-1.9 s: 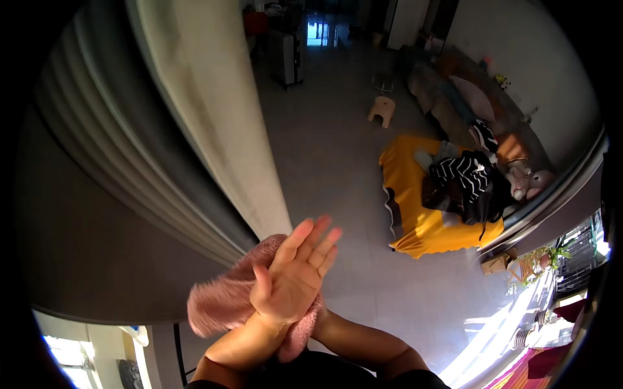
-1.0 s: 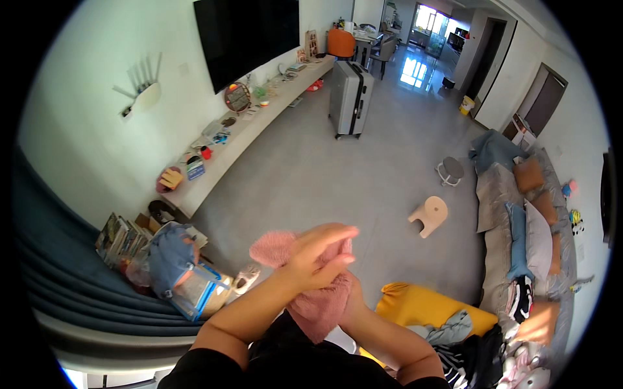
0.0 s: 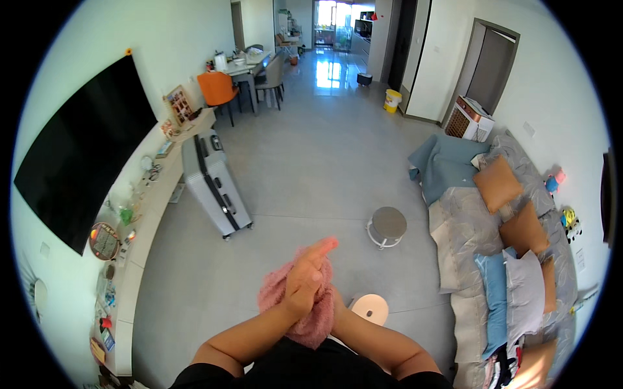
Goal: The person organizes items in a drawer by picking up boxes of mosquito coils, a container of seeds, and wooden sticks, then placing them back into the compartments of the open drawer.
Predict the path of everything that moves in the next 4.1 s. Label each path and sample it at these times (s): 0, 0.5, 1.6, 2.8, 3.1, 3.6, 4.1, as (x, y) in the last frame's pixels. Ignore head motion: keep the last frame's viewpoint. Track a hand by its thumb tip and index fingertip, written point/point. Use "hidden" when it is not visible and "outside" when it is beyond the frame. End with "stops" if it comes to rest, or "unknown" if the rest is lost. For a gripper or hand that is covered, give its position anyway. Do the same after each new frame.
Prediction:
pink towel: (297, 301) (364, 145) (361, 154) (254, 167) (219, 167) (162, 241) (129, 267)
left hand: (322, 277)/(330, 248) (383, 154)/(387, 142) (384, 144)/(378, 142) (267, 155)/(261, 153) (231, 159)/(227, 158) (172, 229)/(167, 226) (122, 266)/(120, 263)

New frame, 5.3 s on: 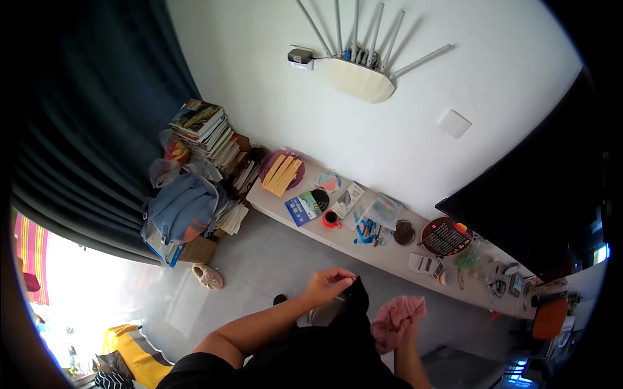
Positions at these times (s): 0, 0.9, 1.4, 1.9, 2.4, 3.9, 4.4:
pink towel: (395, 321) (398, 256) (400, 267) (347, 259) (324, 249) (395, 260) (395, 260)
spool of red thread: (331, 220) (331, 220) (331, 220) (329, 220) (313, 223) (338, 234) (299, 246)
left hand: (348, 280)/(352, 276) (350, 234)/(352, 223) (326, 250)/(312, 240) (332, 234)/(319, 214) (317, 232)/(305, 215) (324, 256)/(323, 242) (265, 216)/(276, 224)
right hand: (413, 307)/(402, 301) (398, 251)/(408, 248) (392, 270)/(400, 263) (349, 261)/(353, 255) (325, 245)/(328, 238) (335, 240)/(339, 222) (297, 252)/(300, 236)

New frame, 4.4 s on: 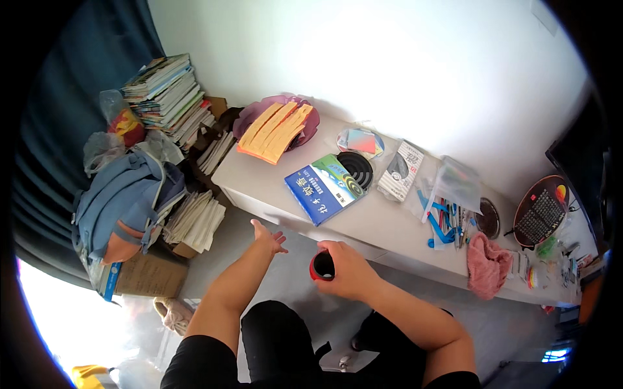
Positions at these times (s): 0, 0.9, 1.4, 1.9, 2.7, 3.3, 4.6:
spool of red thread: (323, 266) (376, 203) stops
white drawer: (277, 220) (294, 228) (288, 250) (282, 260) (276, 267) stops
left hand: (253, 218)/(272, 232) (257, 213)/(282, 219) (239, 234)/(235, 230) (264, 259)/(257, 246) (295, 290)/(290, 277) (224, 311)/(215, 297) (295, 231)/(276, 223)
right hand: (319, 281)/(322, 245) (369, 204)/(394, 175) (323, 259)/(323, 249) (314, 274)/(310, 263) (297, 310)/(290, 295) (298, 338)/(290, 323) (309, 261)/(320, 243)

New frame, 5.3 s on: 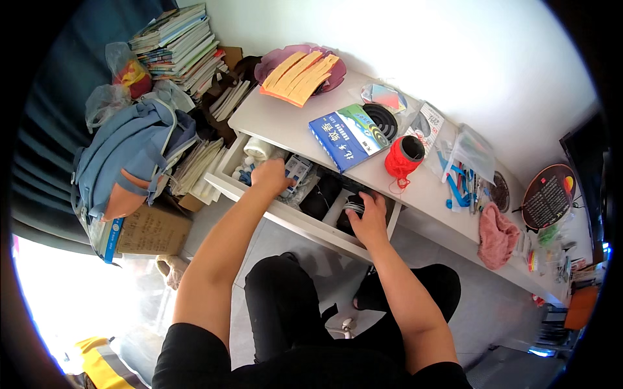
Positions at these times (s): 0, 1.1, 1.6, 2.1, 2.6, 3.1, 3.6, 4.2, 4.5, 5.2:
spool of red thread: (404, 158) (404, 158) (396, 175) (402, 203) (394, 206) (393, 218) (394, 226) (396, 231) (393, 226) (387, 221)
left hand: (297, 182)/(279, 169) (379, 188)/(377, 164) (407, 196)/(393, 166) (411, 226)/(399, 202) (398, 209)/(402, 193) (379, 204)/(406, 204) (377, 210)/(406, 213) (384, 212)/(406, 216) (377, 208)/(404, 213) unknown
right hand: (347, 214)/(363, 194) (407, 170)/(442, 151) (423, 165)/(425, 147) (434, 176)/(428, 172) (469, 167)/(460, 162) (453, 165)/(445, 159) (462, 158)/(456, 154) (447, 166)/(444, 161) (447, 169)/(445, 165) (417, 194)/(417, 188)

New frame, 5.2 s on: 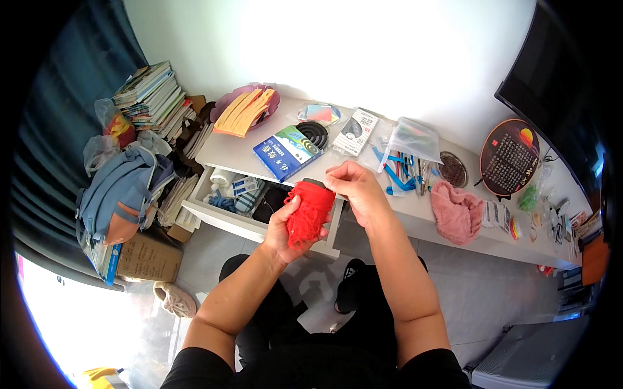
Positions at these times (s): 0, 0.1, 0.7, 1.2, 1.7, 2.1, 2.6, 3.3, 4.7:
spool of red thread: (307, 208) (307, 208) (310, 209) (305, 211) (316, 216) (319, 227) stops
blue and green mosquito coil box: (286, 153) (286, 153) (286, 153) (286, 153) (286, 153) (286, 153) (288, 148) (300, 168) (290, 185)
black mosquito coils in plastic wrap: (311, 136) (311, 136) (311, 136) (311, 136) (311, 136) (311, 136) (311, 136) (329, 151) (335, 186)
right hand: (326, 180)/(328, 176) (325, 180)/(326, 178) (329, 176)/(324, 179) (325, 209)/(323, 209) (317, 193)/(313, 207) (311, 205)/(314, 202) (314, 176)/(317, 172) (326, 169)/(335, 165) (377, 182)/(373, 173)

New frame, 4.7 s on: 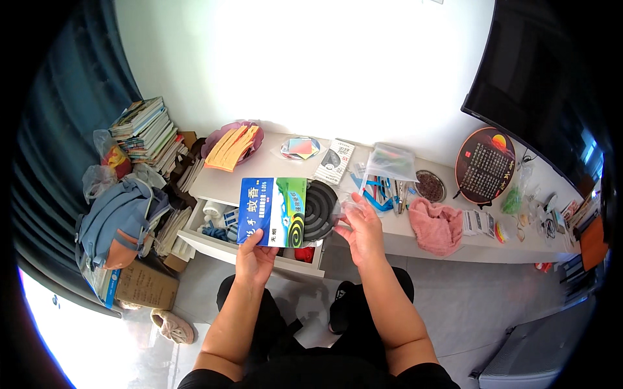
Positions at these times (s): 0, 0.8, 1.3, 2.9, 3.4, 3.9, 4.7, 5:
blue and green mosquito coil box: (273, 212) (269, 204) (276, 190) (263, 183) stops
black mosquito coils in plastic wrap: (313, 211) (319, 209) (330, 189) (305, 218) (303, 224) (304, 224) (294, 213) (299, 214)
left hand: (260, 230)/(261, 220) (257, 220)/(258, 213) (259, 194)/(248, 201) (296, 228)/(297, 217) (289, 227)/(293, 220) (288, 225)/(294, 218) (294, 234)/(280, 212) (298, 235)/(284, 213)
right hand: (350, 204)/(348, 198) (338, 205)/(332, 211) (351, 192)/(346, 193) (316, 209)/(318, 196) (325, 203)/(325, 211) (323, 232)/(338, 223) (326, 225)/(334, 218) (324, 218)/(334, 218)

